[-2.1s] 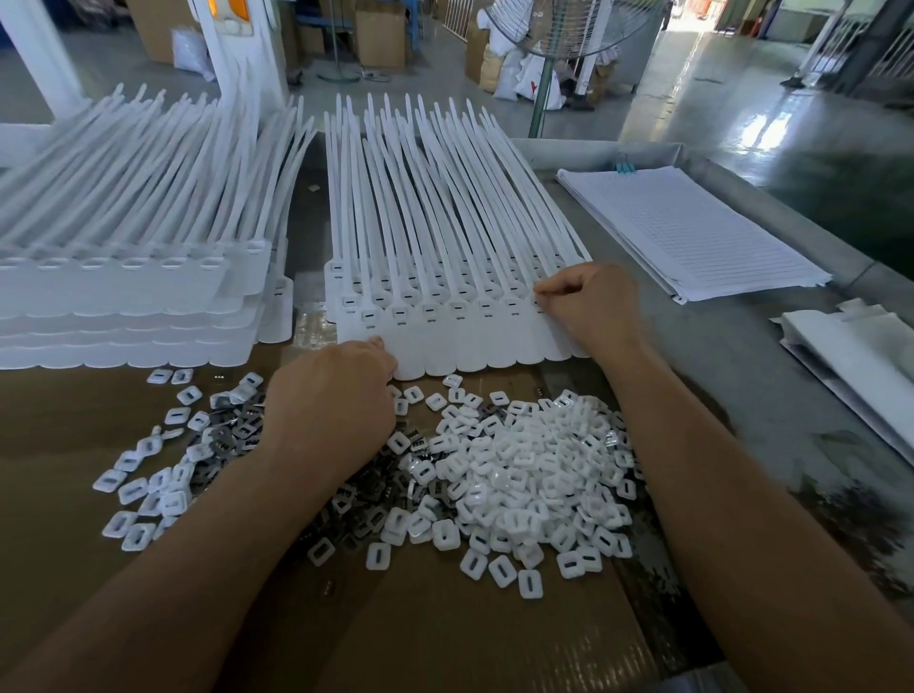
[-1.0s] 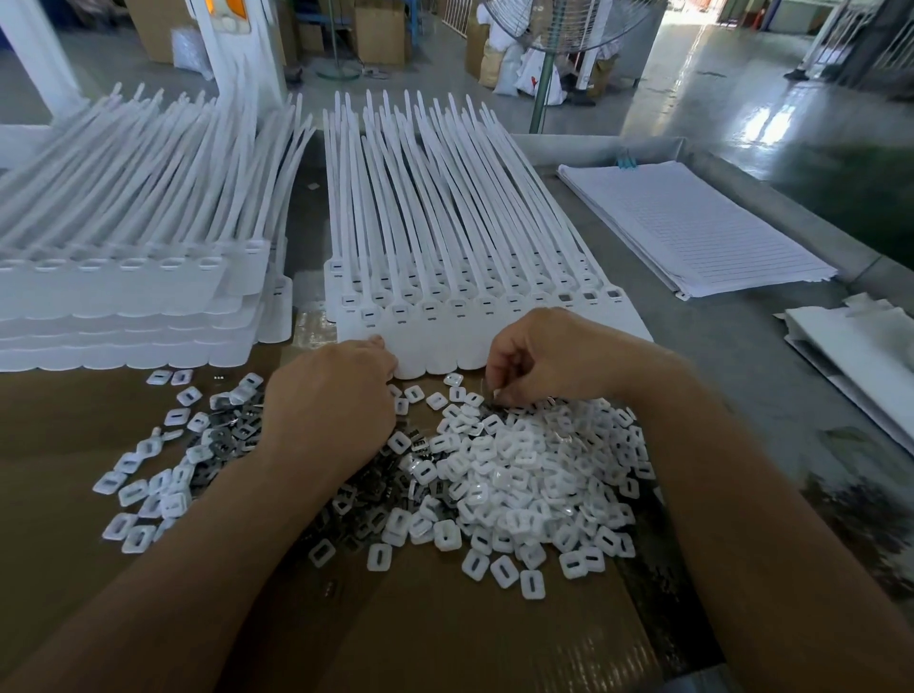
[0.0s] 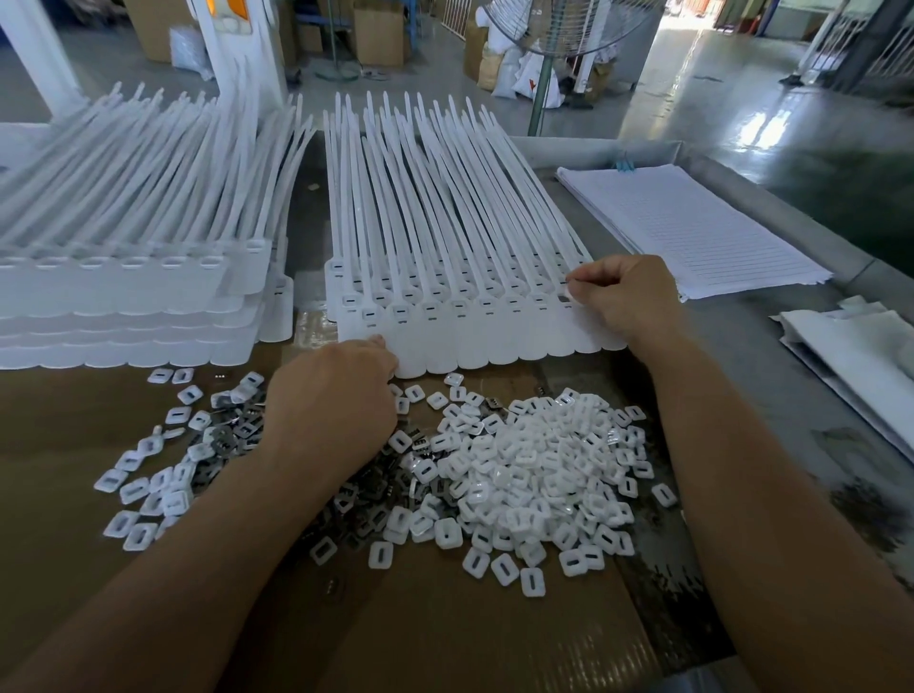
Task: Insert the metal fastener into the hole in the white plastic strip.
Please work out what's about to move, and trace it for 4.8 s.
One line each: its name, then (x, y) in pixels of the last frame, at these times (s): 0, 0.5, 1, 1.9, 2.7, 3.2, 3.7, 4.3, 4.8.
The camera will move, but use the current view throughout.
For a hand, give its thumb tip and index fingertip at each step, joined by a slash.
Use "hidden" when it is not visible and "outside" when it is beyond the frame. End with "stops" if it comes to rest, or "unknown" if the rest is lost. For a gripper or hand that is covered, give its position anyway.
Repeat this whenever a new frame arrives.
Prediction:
small white slotted cap: hidden hidden hidden hidden (502, 399) (530, 350) (590, 289) (585, 291) (582, 292)
right hand: (563, 279)/(563, 273) (562, 287)/(552, 288) (553, 292)/(557, 273) (506, 405)/(500, 395) (497, 408)/(485, 397) (529, 352)/(530, 342) (582, 293)/(592, 277) (585, 286)/(575, 279) (577, 291)/(576, 277)

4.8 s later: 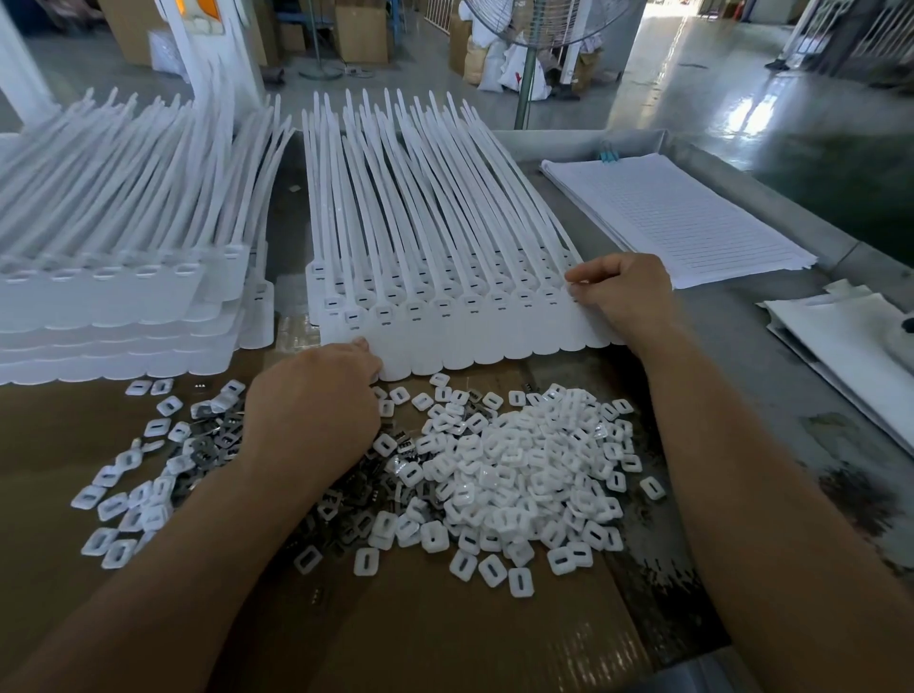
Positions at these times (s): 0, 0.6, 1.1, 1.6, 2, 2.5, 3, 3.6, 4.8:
small white slotted cap: hidden hidden (546, 391) (565, 300) (603, 280) (594, 286) stops
right hand: (564, 285)/(563, 271) (549, 309)/(552, 303) (547, 402)/(535, 389) (565, 303)/(545, 296) (603, 274)/(597, 271) (591, 283)/(586, 280) (592, 283)/(594, 280) (590, 282)/(594, 271) (594, 282)/(596, 300)

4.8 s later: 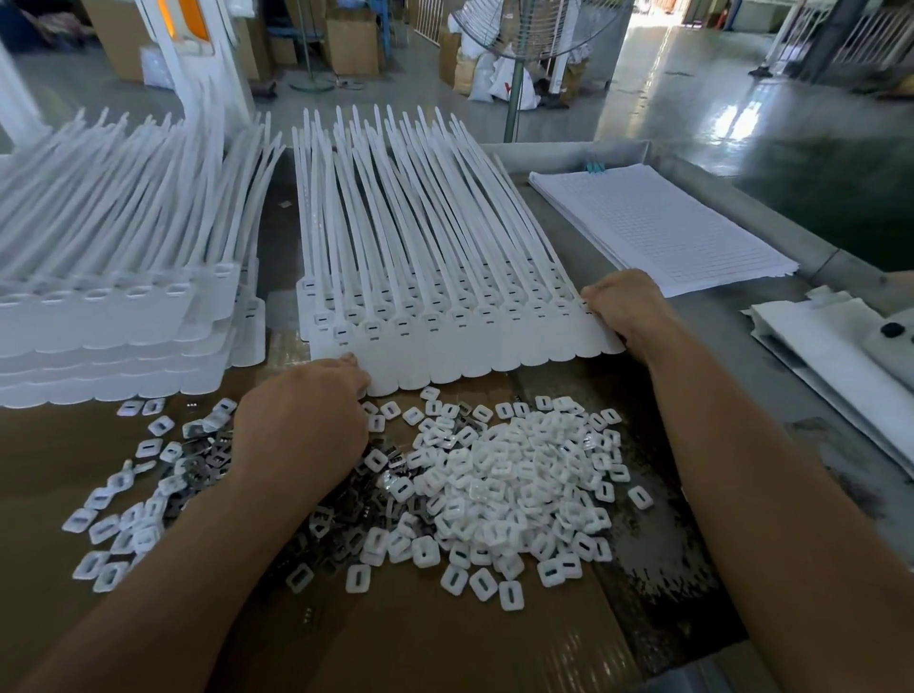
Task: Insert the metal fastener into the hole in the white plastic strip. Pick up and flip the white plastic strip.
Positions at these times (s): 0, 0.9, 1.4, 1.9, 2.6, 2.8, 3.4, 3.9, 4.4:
white plastic seal strip: (453, 320) (453, 320) (453, 320) (460, 316) (467, 312) (472, 306) (453, 314) (434, 283) (431, 302)
left hand: (341, 381)/(366, 364) (346, 385)/(368, 371) (346, 384)/(372, 360) (347, 383)/(367, 371) (367, 367)/(362, 335) (368, 351)/(360, 344) (371, 370)/(342, 322) (361, 338)/(336, 310) (244, 356)/(245, 345)
right hand: (584, 291)/(587, 310) (582, 295)/(578, 294) (582, 299)/(580, 297) (588, 307)/(593, 306) (596, 326)/(597, 309) (601, 319)/(600, 299) (546, 366)/(540, 281) (528, 329)/(538, 265) (538, 347)/(543, 271)

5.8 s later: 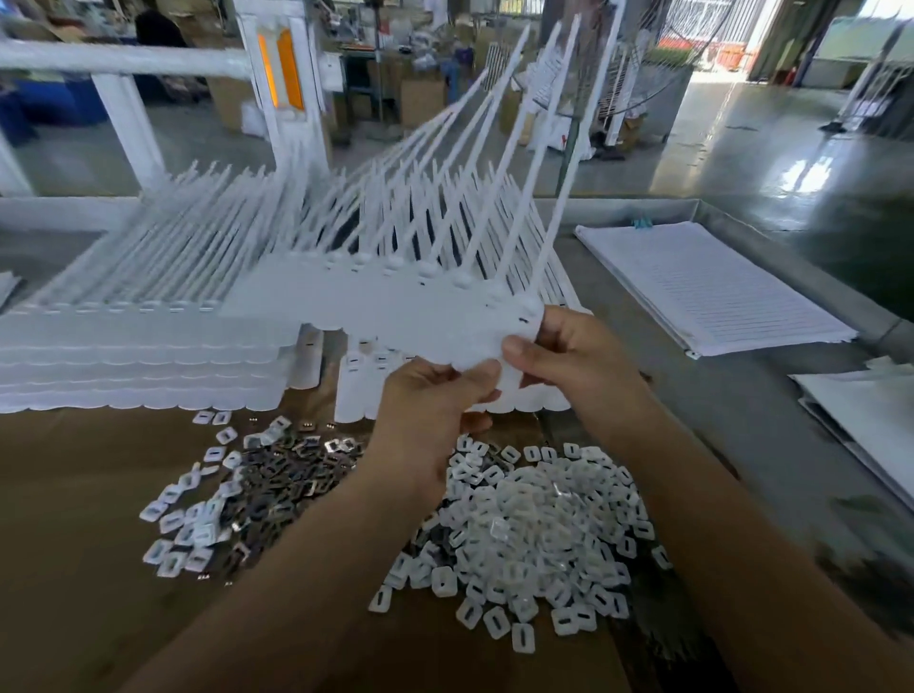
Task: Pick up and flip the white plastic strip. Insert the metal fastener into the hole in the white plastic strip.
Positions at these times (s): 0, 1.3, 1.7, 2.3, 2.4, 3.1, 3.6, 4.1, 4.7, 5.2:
white plastic seal strip: (393, 281) (465, 351) (478, 352) (460, 355) (448, 354) stops
small metal fastener: hidden hidden hidden hidden hidden (412, 463) (428, 398) (387, 353) (372, 355) (370, 355)
left hand: (496, 362)/(498, 354) (358, 367)/(342, 344) (374, 383)/(390, 360) (365, 412)/(414, 373) (361, 407)/(411, 374) (364, 418)/(416, 384) (380, 419)/(422, 382) (385, 425)/(422, 393) (394, 421)/(429, 378) (364, 418)/(419, 383)
right hand: (498, 340)/(488, 332) (590, 351)/(601, 347) (606, 345)/(617, 333) (434, 433)/(423, 433) (413, 451)/(400, 449) (410, 439)/(414, 448) (427, 390)/(421, 396) (383, 348)/(379, 342) (378, 340)/(370, 343) (407, 425)/(399, 425)

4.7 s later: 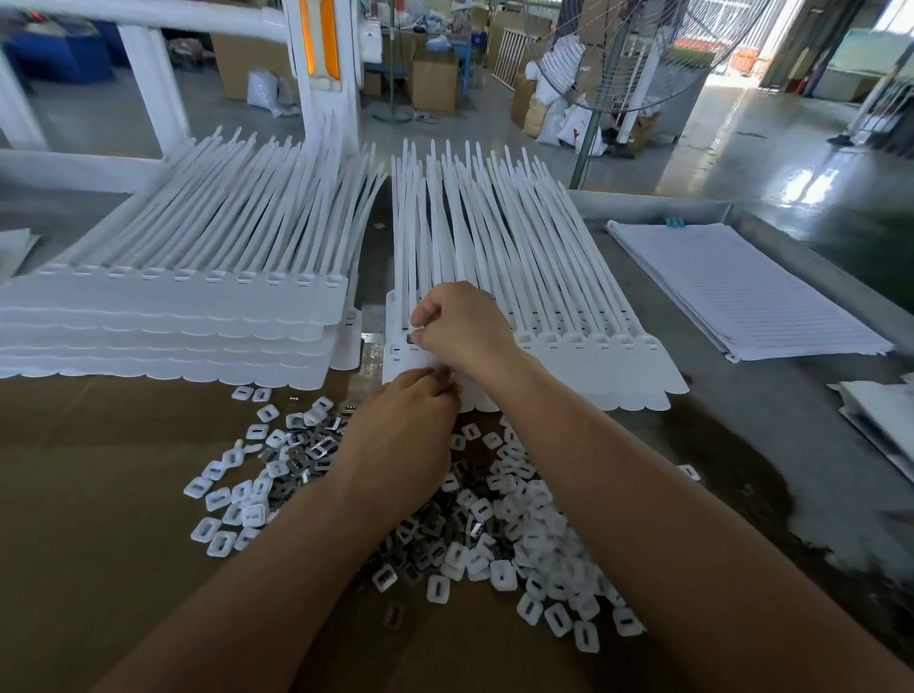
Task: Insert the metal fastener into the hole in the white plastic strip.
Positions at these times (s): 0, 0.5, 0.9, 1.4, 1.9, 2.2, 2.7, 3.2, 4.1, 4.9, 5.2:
small metal fastener: hidden hidden (456, 471) (471, 353) (451, 326) (444, 335) stops
small metal fastener: hidden hidden hidden hidden hidden hidden hidden hidden (474, 453) (480, 407) (484, 346)
left hand: (440, 406)/(474, 365) (408, 402)/(463, 369) (409, 395)/(454, 368) (413, 391)/(458, 365) (414, 392)/(461, 368) (415, 394)/(462, 366) (414, 396)/(461, 366) (414, 398)/(462, 370) (419, 390)/(461, 362) stops
right hand: (418, 323)/(409, 325) (456, 411)/(449, 410) (457, 476)/(441, 461) (465, 353)/(467, 352) (449, 328)/(442, 321) (452, 329)/(444, 337) (440, 328)/(435, 328) (451, 332)/(437, 333) (464, 452)/(458, 446) (475, 396)/(477, 410) (479, 352)/(472, 341)

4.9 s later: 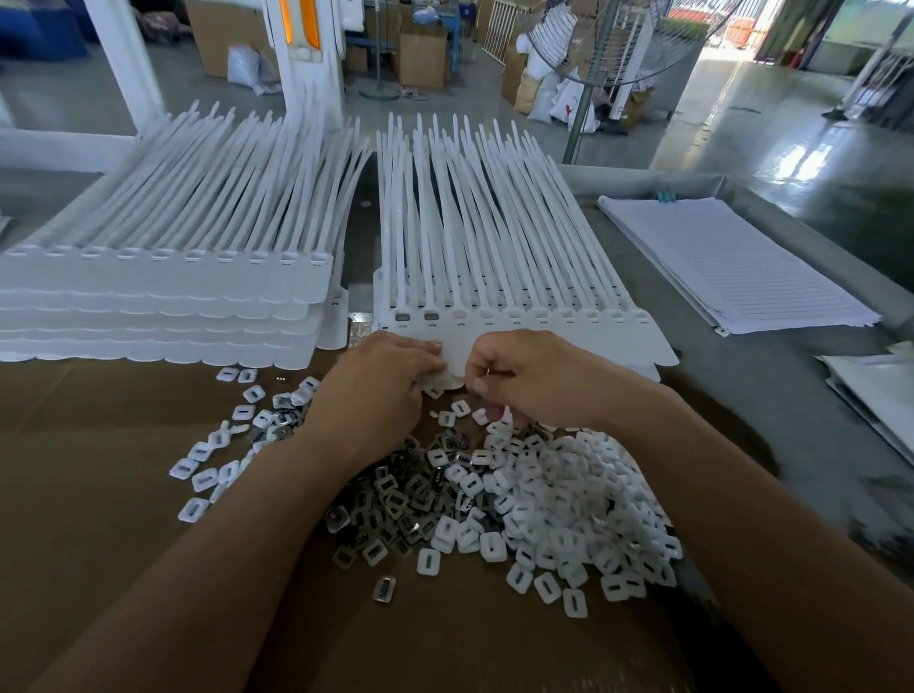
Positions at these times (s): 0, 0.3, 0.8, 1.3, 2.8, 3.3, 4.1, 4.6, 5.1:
small metal fastener: (470, 389) (473, 327) (458, 312) stops
small metal fastener: hidden hidden hidden hidden (455, 439) (460, 407) (488, 312) stops
right hand: (464, 378)/(466, 392) (468, 333)/(460, 321) (457, 311)/(449, 300) (466, 308)/(454, 299) (444, 436)/(442, 427) (458, 403)/(457, 401) (494, 303)/(489, 319) (496, 307)/(495, 313) (487, 294)/(480, 300)

